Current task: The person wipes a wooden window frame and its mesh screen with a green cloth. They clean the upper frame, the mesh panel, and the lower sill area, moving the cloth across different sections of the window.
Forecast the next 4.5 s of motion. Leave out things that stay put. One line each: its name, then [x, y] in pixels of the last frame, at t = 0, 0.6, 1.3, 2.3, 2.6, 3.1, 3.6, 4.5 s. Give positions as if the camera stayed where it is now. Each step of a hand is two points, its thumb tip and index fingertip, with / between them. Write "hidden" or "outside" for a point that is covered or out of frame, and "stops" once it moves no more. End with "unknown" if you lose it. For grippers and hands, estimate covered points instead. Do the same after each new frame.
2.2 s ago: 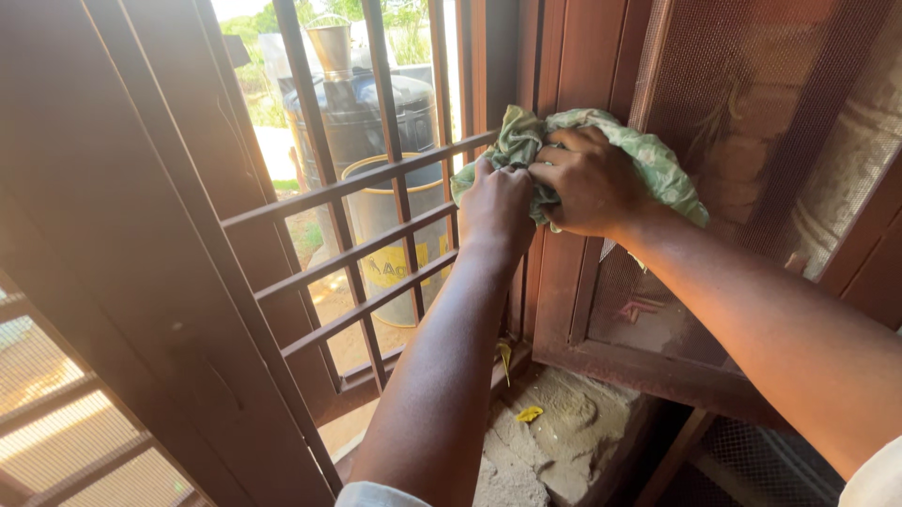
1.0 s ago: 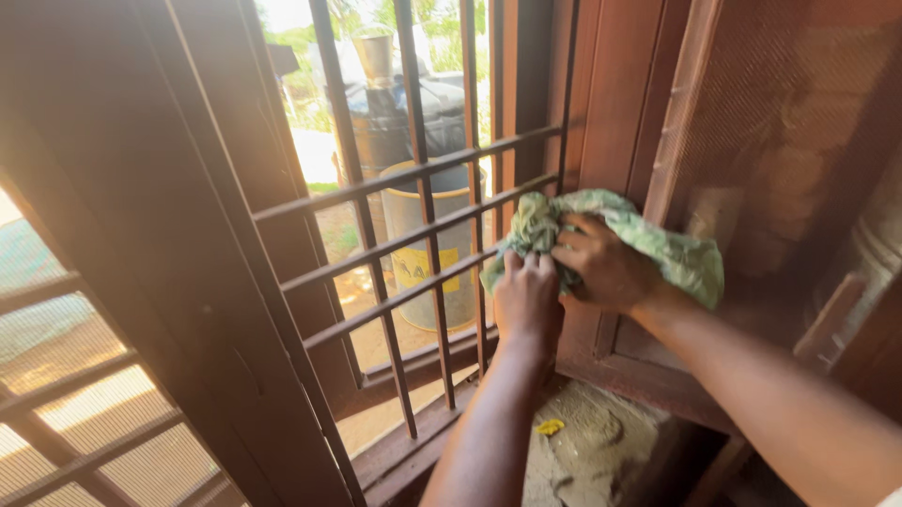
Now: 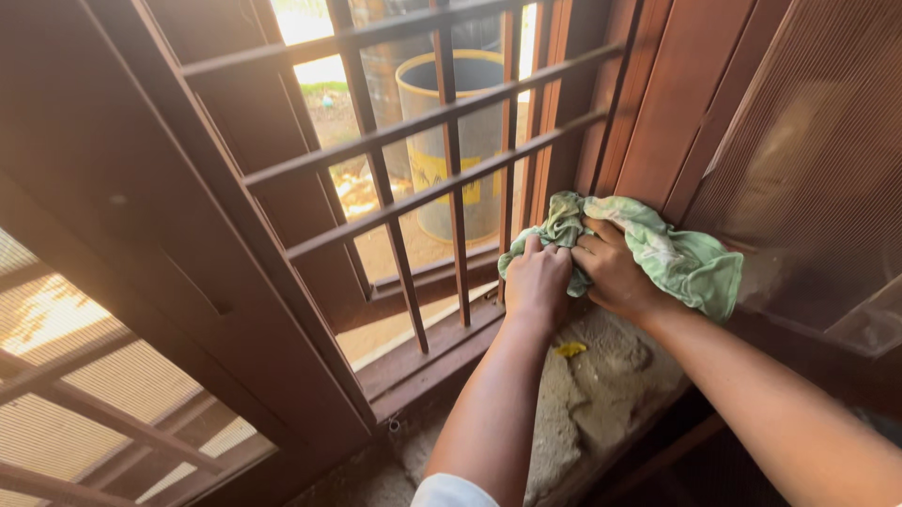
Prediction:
green cloth: [627, 246] [623, 261] [629, 273] [618, 285] [641, 286] [667, 292] [634, 250] [612, 323]
left hand: [554, 279]/[559, 268] [553, 286]/[559, 275] [544, 275]/[560, 260] [554, 256]/[559, 236] [621, 269]/[587, 204] [645, 250]/[639, 218] [603, 232]/[635, 223] [595, 333]/[568, 263]
right hand: [594, 277]/[573, 251] [582, 281]/[569, 263] [601, 262]/[587, 255] [599, 267]/[589, 247] [615, 223]/[613, 209] [675, 285]/[657, 241] [661, 234]/[652, 201] [600, 317]/[556, 283]

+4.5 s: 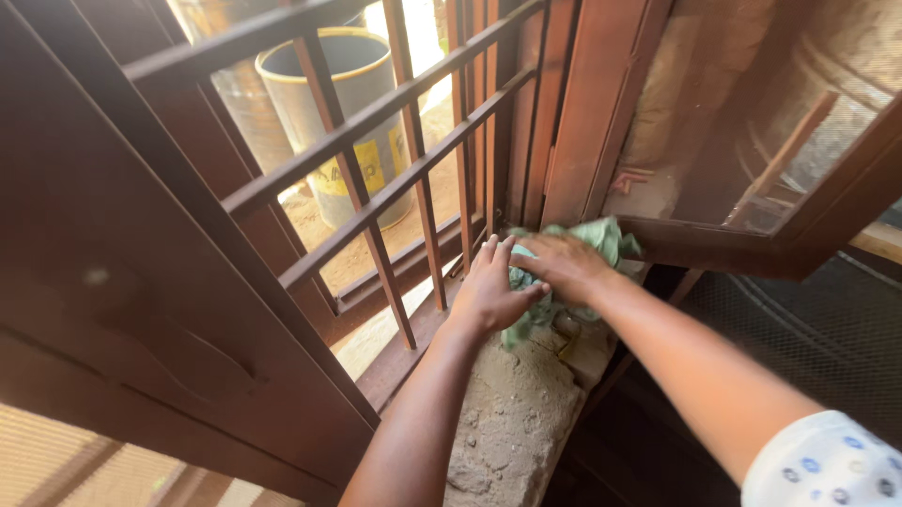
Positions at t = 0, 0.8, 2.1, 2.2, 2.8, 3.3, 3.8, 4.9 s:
green cloth: [557, 275] [546, 303] [534, 229] [519, 183] [497, 228] [514, 253] [482, 182] [519, 239]
left hand: [547, 287]/[506, 233] [506, 277]/[501, 263] [517, 243]/[500, 197] [498, 218]/[489, 167] [483, 234]/[475, 212] [494, 252]/[498, 210] [465, 226]/[479, 188] [494, 242]/[500, 211]
right hand: [543, 274]/[498, 254] [534, 277]/[509, 282] [553, 233]/[534, 171] [524, 190]/[537, 135] [506, 243]/[484, 212] [507, 249]/[499, 229] [485, 235]/[483, 161] [530, 240]/[491, 204]

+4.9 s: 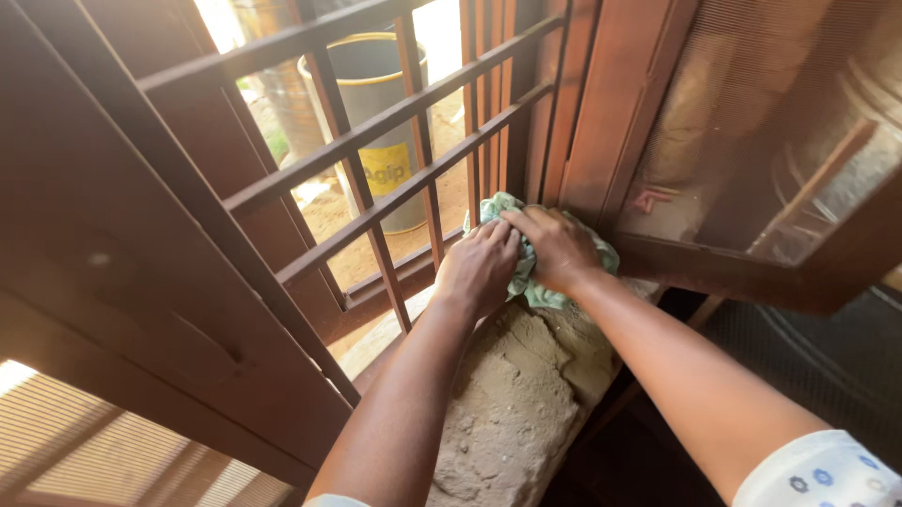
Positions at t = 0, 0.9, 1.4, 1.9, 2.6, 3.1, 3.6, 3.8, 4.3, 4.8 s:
green cloth: [528, 253] [530, 270] [510, 279] [520, 276] [501, 300] [488, 302] [470, 309] [470, 313] [461, 335] [446, 331]
left hand: [502, 256]/[511, 225] [494, 299]/[499, 281] [466, 311]/[469, 287] [473, 301]/[470, 293] [432, 352]/[428, 339] [413, 358]/[406, 347] [391, 377]/[393, 376] [375, 382]/[375, 378] [356, 397]/[351, 384] [380, 421]/[346, 384]
right hand: [541, 255]/[503, 216] [524, 277]/[490, 273] [512, 289]/[466, 275] [508, 285]/[478, 278] [464, 337]/[439, 322] [458, 352]/[424, 333] [446, 361]/[420, 357] [422, 353]/[392, 350] [398, 377]/[375, 363] [400, 396]/[382, 393]

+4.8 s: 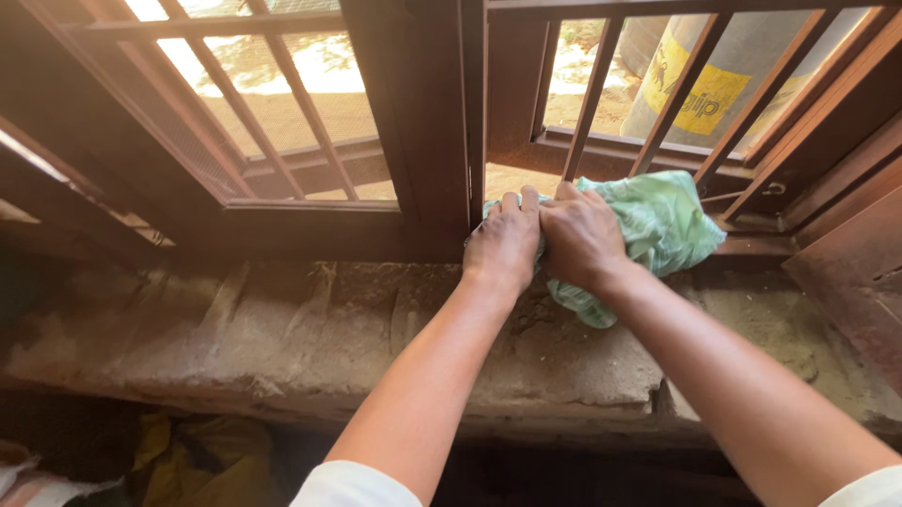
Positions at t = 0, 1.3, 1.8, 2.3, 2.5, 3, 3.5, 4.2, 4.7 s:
green cloth: [627, 232] [587, 269] [558, 297] [570, 304] [571, 308] [546, 333] [413, 339] [238, 303] [140, 278]
wooden window shutter with mesh screen: [268, 106] [268, 106] [268, 106] [268, 106] [268, 106] [268, 106] [185, 40] [130, 31] [130, 31]
left hand: [518, 243]/[522, 196] [489, 241]/[491, 211] [454, 293]/[446, 221] [451, 308]/[411, 222] [463, 298]/[396, 225] [471, 324]/[415, 254] [328, 344]/[317, 271] [192, 306]/[188, 201] [36, 217]/[159, 168]
right hand: [547, 242]/[537, 227] [539, 244]/[499, 192] [533, 256]/[516, 189] [532, 263]/[521, 194] [534, 273]/[511, 207] [505, 302]/[491, 257] [361, 326]/[345, 261] [256, 277]/[261, 202] [76, 284]/[194, 162]

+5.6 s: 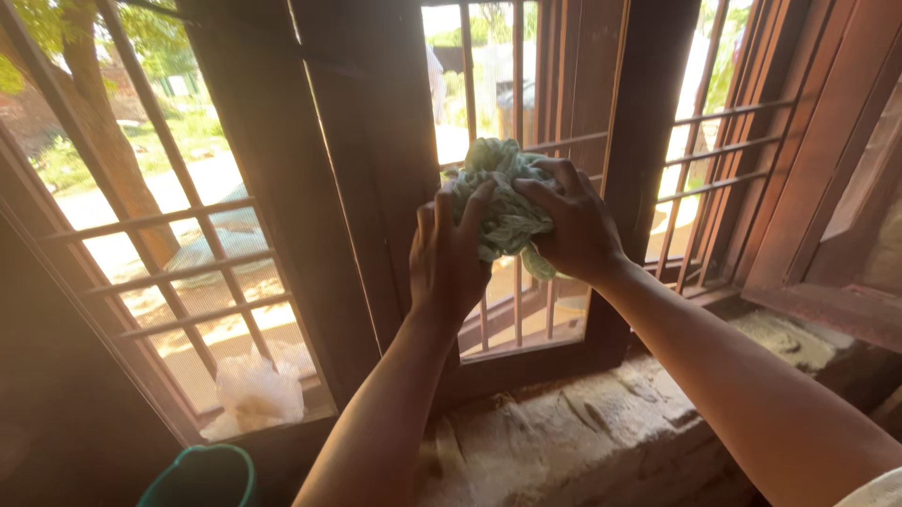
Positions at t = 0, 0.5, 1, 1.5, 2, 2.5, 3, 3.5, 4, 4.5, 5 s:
green cloth: [500, 201] [505, 130] [537, 52] outside outside outside outside outside outside outside outside
wooden window shutter with mesh screen: [521, 169] [535, 191] [557, 170] [583, 122] [585, 97] [573, 3] stops
left hand: [480, 244]/[488, 182] [470, 169]/[492, 109] [500, 96]/[526, 33] outside [527, 5]/outside outside outside [528, 7]/outside [535, 14]/outside [589, 39]/outside [637, 3]/outside
right hand: [529, 231]/[516, 185] [532, 180]/[517, 126] [556, 102]/[549, 57] [554, 44]/outside [547, 59]/outside outside outside outside [573, 10]/outside [608, 31]/outside outside

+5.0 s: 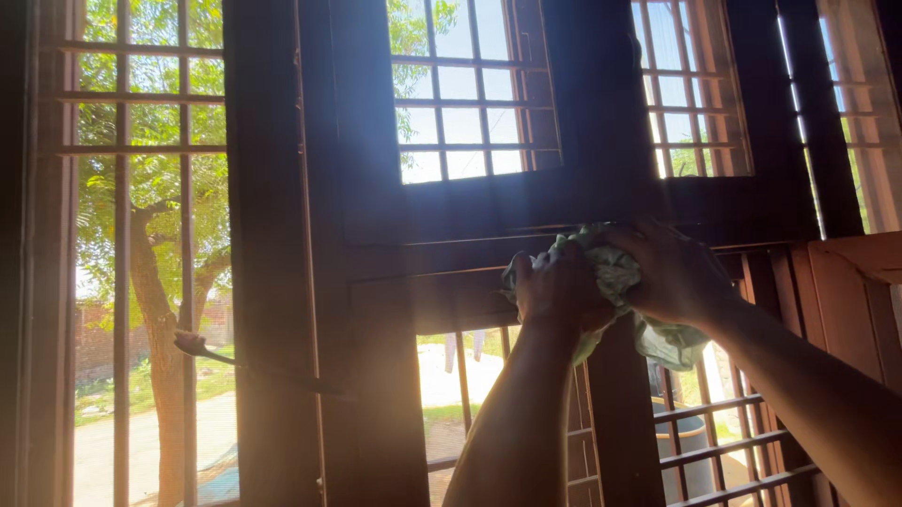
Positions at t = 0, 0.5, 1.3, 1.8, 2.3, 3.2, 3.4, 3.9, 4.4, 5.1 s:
green cloth: [603, 284] [611, 283] [627, 268] [609, 222] [599, 234] [516, 255] [532, 255] [608, 247] [623, 243] [555, 271]
left hand: [618, 311]/[568, 255] [615, 319]/[573, 252] [625, 288]/[582, 231] [596, 230]/[578, 203] [577, 236]/[567, 229] [491, 246]/[470, 248] [510, 245]/[490, 241] [588, 255]/[582, 222] [595, 257]/[602, 224] [513, 295]/[538, 220]
right hand: [625, 300]/[605, 233] [620, 303]/[611, 234] [655, 275]/[623, 212] [621, 229]/[612, 171] [598, 221]/[593, 196] [501, 247]/[503, 208] [531, 246]/[526, 206] [623, 257]/[614, 200] [618, 271]/[633, 202] [525, 272]/[536, 265]

